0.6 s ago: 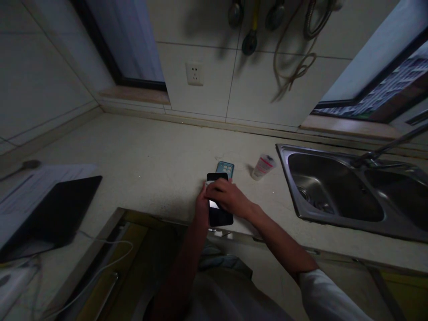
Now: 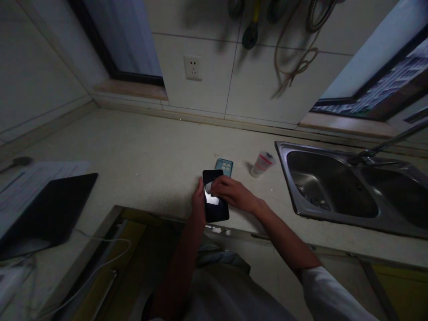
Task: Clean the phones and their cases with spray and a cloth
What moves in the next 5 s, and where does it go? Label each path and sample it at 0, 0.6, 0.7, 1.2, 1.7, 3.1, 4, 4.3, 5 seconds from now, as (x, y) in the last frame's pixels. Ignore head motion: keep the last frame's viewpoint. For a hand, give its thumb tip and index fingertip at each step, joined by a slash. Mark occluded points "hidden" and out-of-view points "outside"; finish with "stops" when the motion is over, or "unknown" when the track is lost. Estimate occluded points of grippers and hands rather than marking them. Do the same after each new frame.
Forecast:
black smartphone: (215, 196) (217, 198) (219, 201) (220, 204) (216, 195) (217, 196) (214, 193) (219, 203) (211, 195)
small gray cleaning cloth: (210, 187) (240, 162) (227, 165) (208, 176) hidden (205, 178) (202, 212) (201, 183) (206, 214)
left hand: (203, 178)/(217, 177) (205, 180)/(222, 179) (209, 181)/(225, 181) (213, 183)/(226, 188) (202, 180)/(215, 179) (204, 179)/(216, 172) (196, 181)/(218, 175) (198, 183)/(215, 175) (192, 182)/(214, 178)
right hand: (217, 193)/(209, 193) (246, 161)/(244, 162) (232, 168)/(230, 170) (218, 183)/(210, 180) (227, 189)/(219, 180) (216, 191)/(204, 184) (222, 227)/(208, 228) (217, 190)/(205, 189) (226, 231)/(211, 231)

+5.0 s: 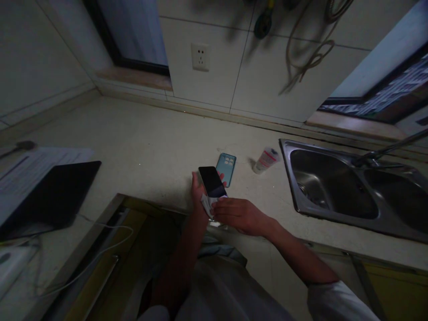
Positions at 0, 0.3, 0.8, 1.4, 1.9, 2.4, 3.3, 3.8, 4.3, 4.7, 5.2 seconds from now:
black smartphone: (213, 188) (211, 185) (211, 185) (203, 181) (197, 179) (192, 170) (191, 176) stops
teal phone case: (225, 169) (225, 169) (225, 169) (225, 169) (225, 169) (225, 169) (229, 166) (230, 167) (230, 176) (230, 183) (232, 183)
small gray cleaning cloth: (209, 205) (232, 206) (240, 172) (212, 191) (234, 172) (233, 172) (242, 168) (251, 162) (242, 169) (231, 172) (228, 164)
left hand: (194, 174)/(217, 171) (198, 171)/(212, 167) (205, 170)/(214, 169) (201, 170)/(205, 177) (200, 168)/(195, 171) (206, 174)/(191, 161) (217, 171)/(216, 170) (214, 169)/(212, 168) unknown
right hand: (227, 223)/(213, 222) (245, 194)/(237, 191) (256, 174)/(252, 170) (223, 210)/(208, 204) (243, 166)/(238, 163) (240, 165)/(237, 164) (253, 161)/(250, 158) (266, 157)/(263, 154) (255, 159)/(253, 155) (232, 173)/(230, 166) (229, 169)/(224, 163)

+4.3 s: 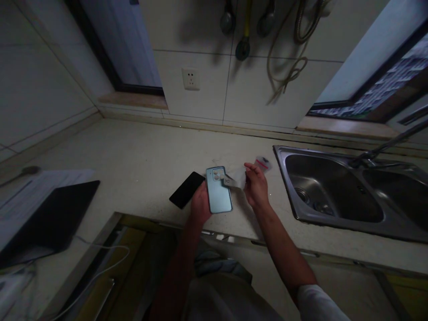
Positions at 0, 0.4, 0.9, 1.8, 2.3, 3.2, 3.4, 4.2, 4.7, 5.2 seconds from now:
teal phone case: (218, 190) (220, 197) (223, 197) (221, 198) (216, 195) (213, 194) (219, 199) (213, 195) (216, 197) (217, 201)
small gray cleaning cloth: (235, 179) (224, 183) (222, 176) (218, 180) (217, 205) (220, 214) (223, 218) (217, 220) (225, 218) (224, 196)
right hand: (246, 169)/(245, 165) (225, 184)/(222, 178) (223, 180)/(218, 175) (216, 194)/(211, 184) (219, 229)/(208, 222) (225, 211)/(226, 215) (225, 201)/(224, 203) (220, 222)/(218, 224) (228, 217)/(227, 218) (224, 205)/(222, 203)

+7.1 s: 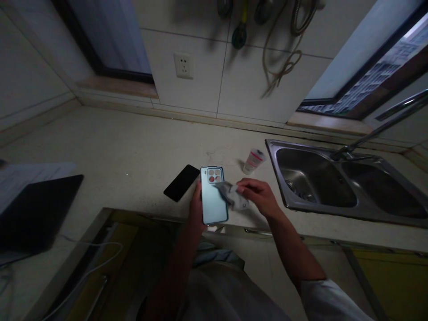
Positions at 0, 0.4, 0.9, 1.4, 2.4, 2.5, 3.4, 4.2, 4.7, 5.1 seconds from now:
teal phone case: (214, 195) (217, 199) (217, 201) (221, 201) (220, 203) (218, 202) (217, 203) (211, 193) (215, 190) (219, 187)
small gray cleaning cloth: (231, 194) (242, 181) (246, 178) (213, 176) (229, 188) (232, 185) (205, 181) (235, 213) (232, 193) (234, 190)
left hand: (200, 181)/(215, 179) (200, 185)/(217, 183) (201, 186)/(221, 186) (208, 184)/(225, 186) (213, 189)/(218, 191) (220, 190)/(213, 185) (204, 178)/(215, 176) (195, 174)/(208, 172) (218, 175)/(204, 167) (216, 176)/(208, 166)
right hand: (237, 190)/(233, 190) (251, 176)/(246, 178) (251, 174)/(251, 174) (214, 175)/(210, 177) (231, 185)/(232, 189) (231, 180)/(233, 184) (214, 189)/(203, 185) (240, 211)/(230, 209) (238, 185)/(237, 186) (237, 186)/(236, 184)

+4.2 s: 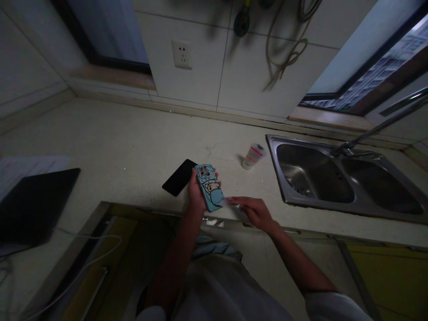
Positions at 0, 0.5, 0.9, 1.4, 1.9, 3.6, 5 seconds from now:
black smartphone: (179, 177) (179, 177) (179, 177) (182, 175) (193, 177) (214, 181) (210, 178)
teal phone case: (210, 187) (215, 184) (219, 182) (224, 180) (224, 180) (224, 180) hidden
small gray cleaning cloth: (234, 208) (232, 188) (233, 185) (233, 185) (233, 186) (244, 181) hidden
left hand: (195, 168)/(208, 167) (217, 169)/(203, 161) (215, 171)/(207, 161) (193, 176)/(181, 162) (200, 173)/(196, 170) (221, 180)/(206, 166) (218, 177)/(206, 164)
right hand: (239, 206)/(229, 203) (238, 180)/(236, 181) (236, 180)/(236, 179) (235, 182)/(236, 179) (236, 182)/(236, 180) (246, 179)/(242, 176) unknown

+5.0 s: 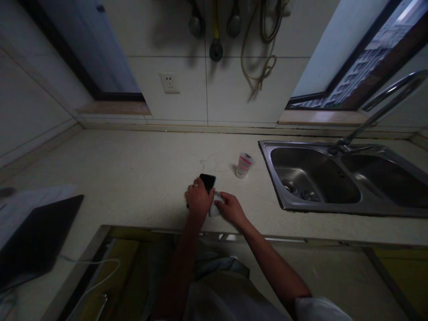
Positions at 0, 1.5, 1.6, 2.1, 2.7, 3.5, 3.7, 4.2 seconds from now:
black smartphone: (203, 192) (207, 197) (209, 199) (205, 196) (204, 187) (184, 187) stops
teal phone case: hidden (201, 205) (202, 207) (199, 202) (198, 193) hidden hidden hidden
left hand: (212, 189)/(200, 177) (196, 178)/(199, 183) (198, 179)/(200, 182) (192, 178)/(193, 180) (206, 198)/(206, 195) (193, 186)/(177, 175) (193, 185)/(176, 174) (198, 185)/(185, 173)

